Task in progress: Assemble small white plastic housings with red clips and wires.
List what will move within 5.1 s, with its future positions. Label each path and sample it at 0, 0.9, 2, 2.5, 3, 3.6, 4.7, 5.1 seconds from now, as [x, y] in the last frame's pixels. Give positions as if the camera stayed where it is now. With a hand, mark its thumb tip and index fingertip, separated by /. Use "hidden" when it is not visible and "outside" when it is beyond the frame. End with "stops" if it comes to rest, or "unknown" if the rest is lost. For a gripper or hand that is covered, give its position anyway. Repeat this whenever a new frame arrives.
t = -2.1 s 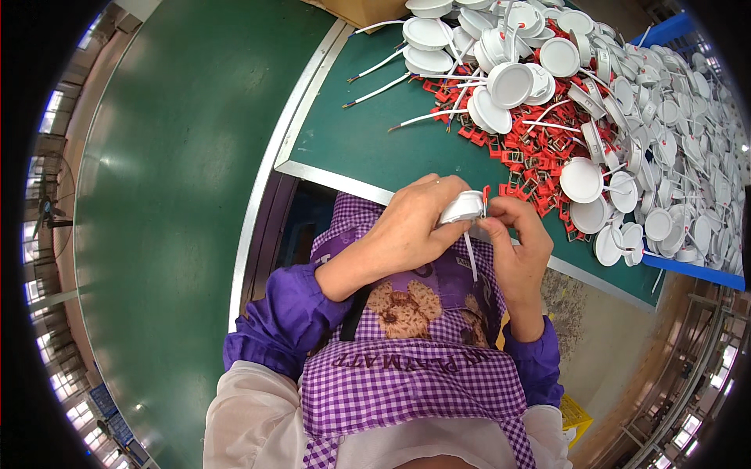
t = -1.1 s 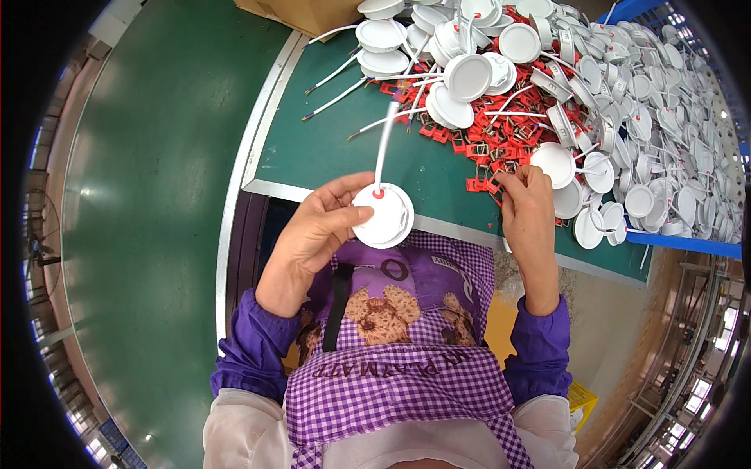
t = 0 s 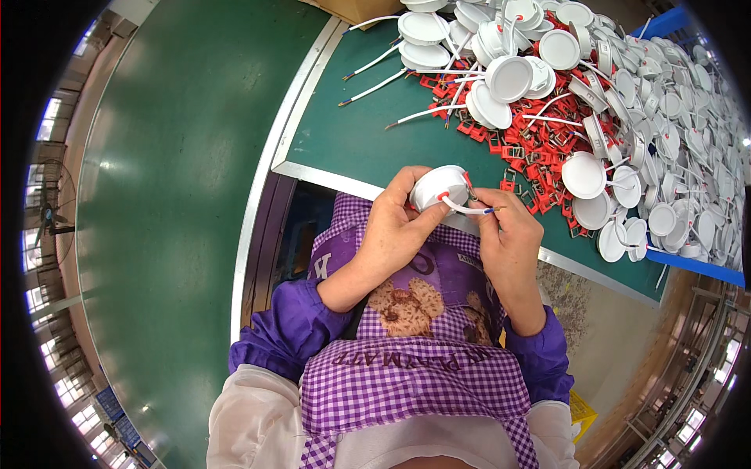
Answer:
white round housing with wire: [440, 190] [439, 217] hidden hidden hidden hidden hidden hidden
white round housing with wire: [487, 108] [487, 108] [498, 111] [435, 123] [409, 176] [427, 179] [437, 183] [431, 192]
red spring clip: [469, 184] [470, 206] hidden hidden hidden hidden hidden hidden
left hand: [447, 205]/[440, 178] [438, 239]/[444, 216] [479, 123]/[495, 105] [425, 125]/[428, 118] [406, 177]/[403, 171] [433, 184]/[428, 170] [445, 197]/[438, 178] [434, 207]/[432, 185]
right hand: [477, 203]/[477, 191] [467, 226]/[480, 194] [500, 193]/[505, 183] [495, 190]/[496, 180] [475, 203]/[473, 188] [476, 186]/[480, 174] [467, 193]/[473, 188] [455, 205]/[469, 172]

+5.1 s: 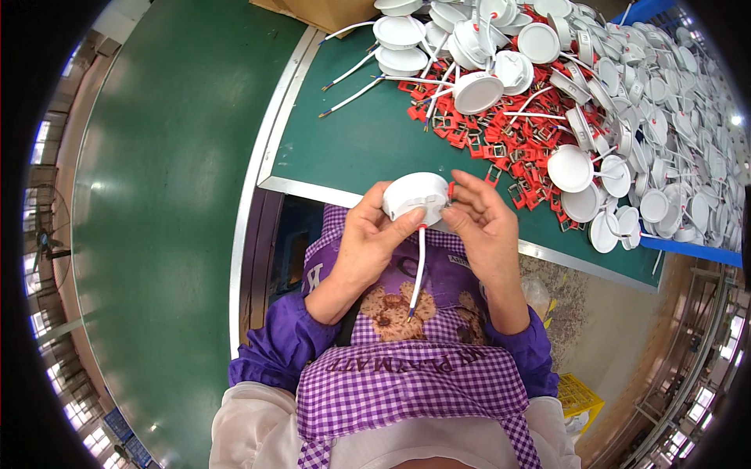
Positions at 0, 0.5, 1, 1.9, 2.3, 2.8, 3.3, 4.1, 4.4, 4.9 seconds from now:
white round housing with wire: [417, 198] [428, 183] [403, 203] [409, 207] [412, 203] [426, 206] [430, 206] [433, 209] [420, 222] [419, 27]
red spring clip: hidden hidden [493, 178] [469, 185] [477, 181] [454, 192] [453, 196] [461, 195] [449, 209] hidden
left hand: [420, 213]/[417, 191] [426, 217]/[417, 168] [409, 203]/[401, 173] [422, 213]/[410, 188] [430, 211]/[420, 188] [445, 214]/[434, 193] [445, 218]/[437, 194] [444, 223]/[441, 196] [432, 240]/[434, 212] [418, 49]/[423, 45]
right hand: [441, 209]/[455, 175] [452, 200]/[450, 193] [493, 198]/[492, 184] [473, 195]/[478, 184] [478, 195]/[485, 185] [459, 205]/[461, 192] [463, 212]/[464, 199] [459, 215]/[469, 186] [445, 231]/[459, 190] [509, 210]/[521, 194]

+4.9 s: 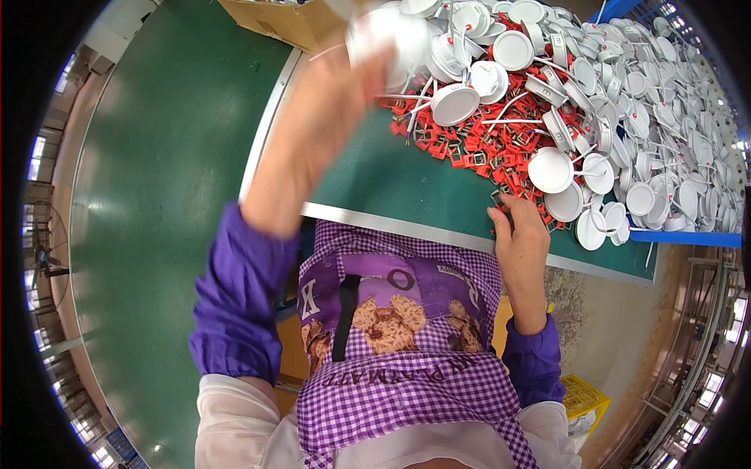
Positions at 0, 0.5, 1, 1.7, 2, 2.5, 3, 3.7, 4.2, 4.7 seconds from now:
white round housing with wire: [455, 104] [458, 108] [412, 184] [426, 208] [428, 205] [437, 204] [414, 222] [397, 210] [402, 195] [409, 175]
red spring clip: hidden hidden hidden [458, 193] [455, 194] [467, 190] [444, 205] hidden hidden hidden
red spring clip: hidden hidden hidden hidden hidden hidden hidden [473, 161] [459, 163] [454, 171]
left hand: [387, 66]/[393, 61] [445, 117]/[434, 92] [397, 179]/[397, 170] [432, 212]/[423, 196] [432, 213]/[423, 195] [440, 218]/[432, 196] [422, 234]/[416, 206] [392, 205]/[395, 184] [417, 209]/[410, 185] [425, 189]/[416, 169]
right hand: [491, 215]/[502, 198] [493, 208]/[499, 201] [493, 211]/[494, 203] [467, 198]/[467, 192] [465, 208]/[464, 200] [468, 209]/[473, 188] [440, 223]/[444, 197] [479, 167]/[488, 155] [470, 167]/[473, 165] [461, 180]/[461, 175]

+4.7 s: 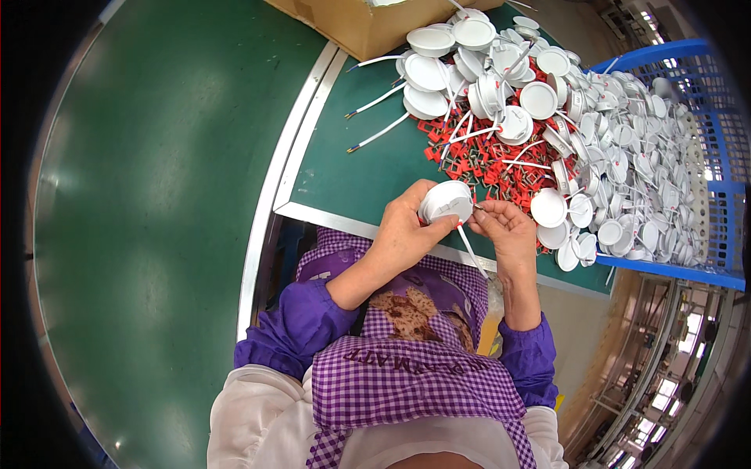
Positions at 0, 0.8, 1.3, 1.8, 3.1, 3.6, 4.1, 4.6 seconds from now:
white round housing with wire: [446, 204] [454, 210] [464, 227] [447, 236] hidden hidden hidden hidden
white round housing with wire: [426, 103] [426, 103] [426, 103] [426, 103] [427, 97] [422, 125] [449, 190] [452, 192]
red spring clip: [474, 200] [476, 203] [487, 219] [467, 221] hidden hidden hidden hidden
red spring clip: hidden hidden hidden hidden hidden [459, 192] [478, 190] [470, 194]
left hand: [457, 218]/[447, 197] [463, 223]/[455, 203] [469, 243]/[469, 221] [456, 250]/[453, 231] [407, 112]/[427, 96] [411, 132]/[403, 124] [455, 198]/[443, 177] [459, 204]/[449, 182]
right hand: [480, 210]/[479, 204] [485, 219]/[482, 209] [486, 233]/[497, 208] [467, 237]/[469, 212] [457, 206]/[469, 191] [468, 204]/[469, 188] [487, 194]/[485, 188] [475, 203]/[469, 194]

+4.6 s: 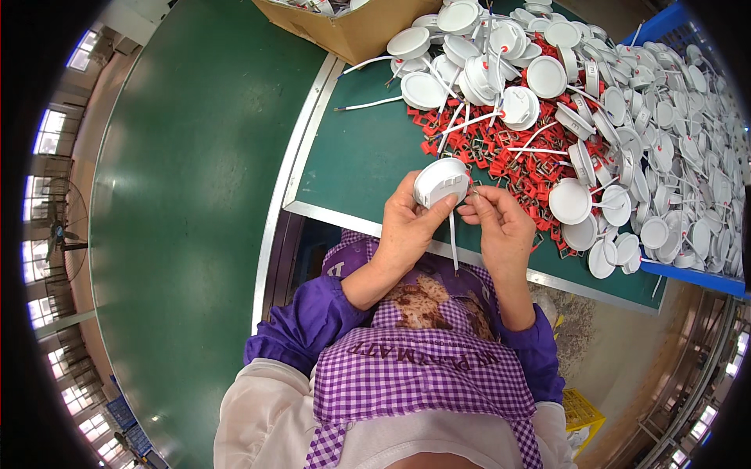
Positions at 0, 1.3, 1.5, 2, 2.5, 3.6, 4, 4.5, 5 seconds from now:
white round housing with wire: [441, 184] [448, 184] [441, 194] [423, 211] [416, 197] [435, 193] [438, 197] [443, 201] [447, 200]
red spring clip: [472, 186] [475, 180] [471, 190] [451, 209] [447, 201] hidden hidden hidden hidden
left hand: [454, 197]/[446, 175] [456, 199]/[449, 178] [451, 209]/[445, 188] [431, 224]/[426, 206] [422, 206]/[419, 184] [441, 203]/[438, 186] [448, 211]/[438, 192] [449, 212]/[438, 195] [448, 213]/[446, 195]
right hand: [477, 196]/[472, 188] [477, 193]/[478, 187] [472, 204]/[480, 188] [448, 221]/[462, 190] [472, 206]/[476, 185] [486, 184]/[491, 181] [464, 207]/[469, 193] [468, 208]/[472, 197] [469, 210]/[472, 201]

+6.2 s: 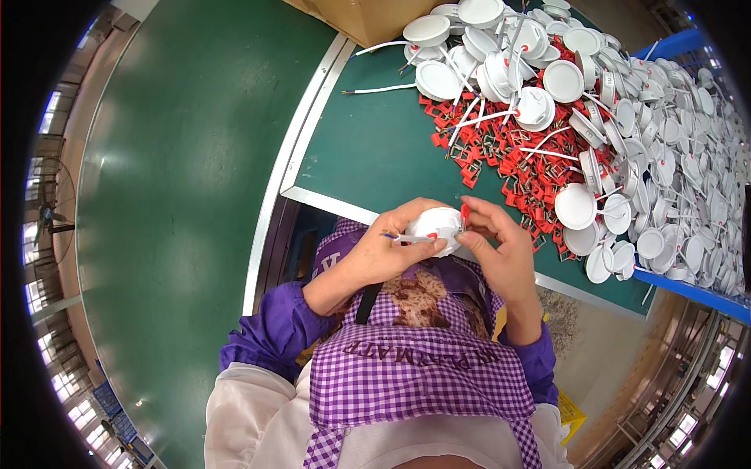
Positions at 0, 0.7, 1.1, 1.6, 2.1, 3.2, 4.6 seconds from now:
white round housing with wire: [438, 81] [438, 81] [428, 75] [427, 165] [441, 175] [423, 199] [427, 187]
red spring clip: hidden hidden hidden [477, 167] [471, 169] [455, 197] hidden
left hand: [443, 248]/[452, 219] [438, 58]/[447, 23] [411, 88]/[425, 65] [427, 174]/[427, 155] [451, 189]/[437, 173] [421, 200]/[423, 186] [434, 200]/[427, 175]
right hand: [459, 236]/[469, 198] [466, 171]/[481, 161] [466, 177]/[482, 169] [487, 172]/[489, 168] [475, 187]/[478, 178] [449, 208]/[454, 183] [480, 183]/[476, 166]

